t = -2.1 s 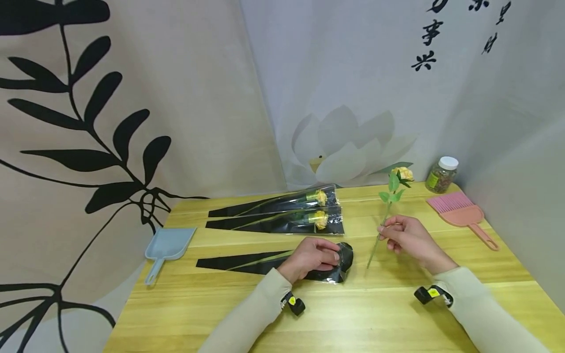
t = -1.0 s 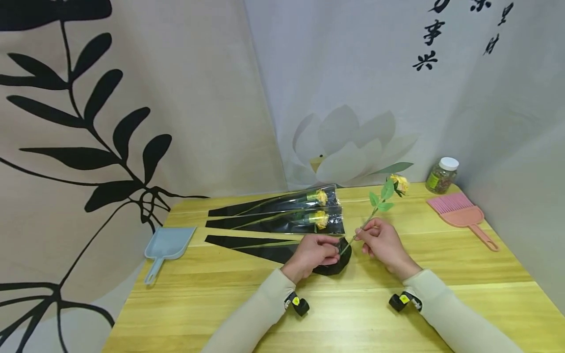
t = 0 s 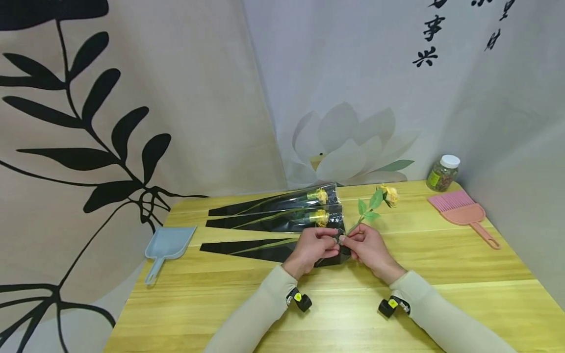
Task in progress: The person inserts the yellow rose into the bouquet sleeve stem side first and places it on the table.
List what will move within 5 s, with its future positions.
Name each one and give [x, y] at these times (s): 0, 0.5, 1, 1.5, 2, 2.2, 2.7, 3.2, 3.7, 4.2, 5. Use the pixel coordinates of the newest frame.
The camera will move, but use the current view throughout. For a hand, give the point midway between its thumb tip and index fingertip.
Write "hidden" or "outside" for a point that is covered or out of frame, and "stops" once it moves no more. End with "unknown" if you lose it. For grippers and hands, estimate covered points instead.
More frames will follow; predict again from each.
yellow rose: [368, 212] [366, 212] [371, 214] [368, 216] [364, 216] [364, 215] [364, 216] [361, 221] [357, 224] [355, 221] [353, 223]
left hand: [332, 236] [329, 235] [327, 233] [329, 231] [327, 231] [327, 230] [327, 229] [328, 227] [329, 224] stops
right hand: [339, 237] [345, 227] [347, 227] [340, 233] [341, 230] [344, 227] [347, 225] [340, 230] [335, 234] [339, 225] [339, 227]

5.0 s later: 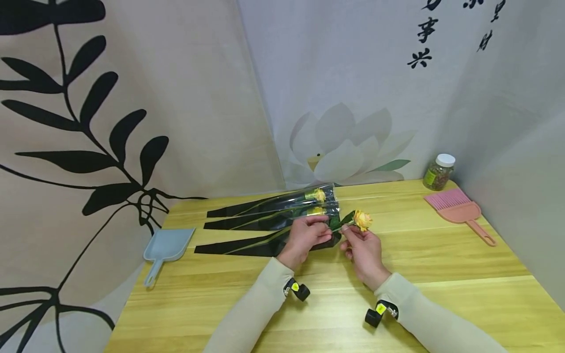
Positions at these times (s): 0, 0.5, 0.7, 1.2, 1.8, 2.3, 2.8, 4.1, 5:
yellow rose: [350, 223] [345, 223] [345, 223] [347, 223] [343, 224] [341, 226] [342, 229] [335, 229] [332, 229]
right hand: [337, 226] [331, 230] [331, 231] [334, 225] [329, 229] [328, 231] [336, 226] [330, 231] [326, 234]

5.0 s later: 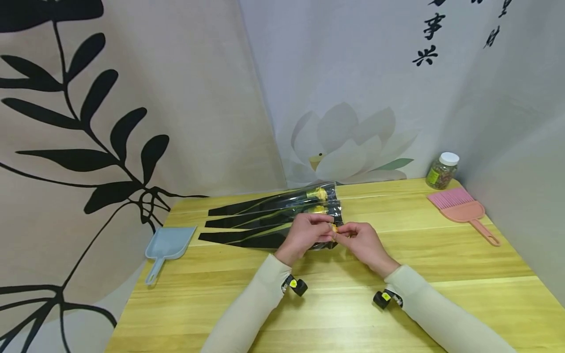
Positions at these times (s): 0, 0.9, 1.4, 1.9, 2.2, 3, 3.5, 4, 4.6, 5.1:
yellow rose: [335, 228] hidden hidden hidden hidden hidden hidden [317, 237] stops
left hand: [328, 224] [332, 228] [329, 225] [329, 223] [331, 223] [334, 224] [334, 227] [312, 227] [309, 237] [306, 238]
right hand: [328, 234] [326, 237] [325, 233] [323, 234] [323, 238] [331, 231] [338, 230] [338, 225] [334, 237] [338, 234]

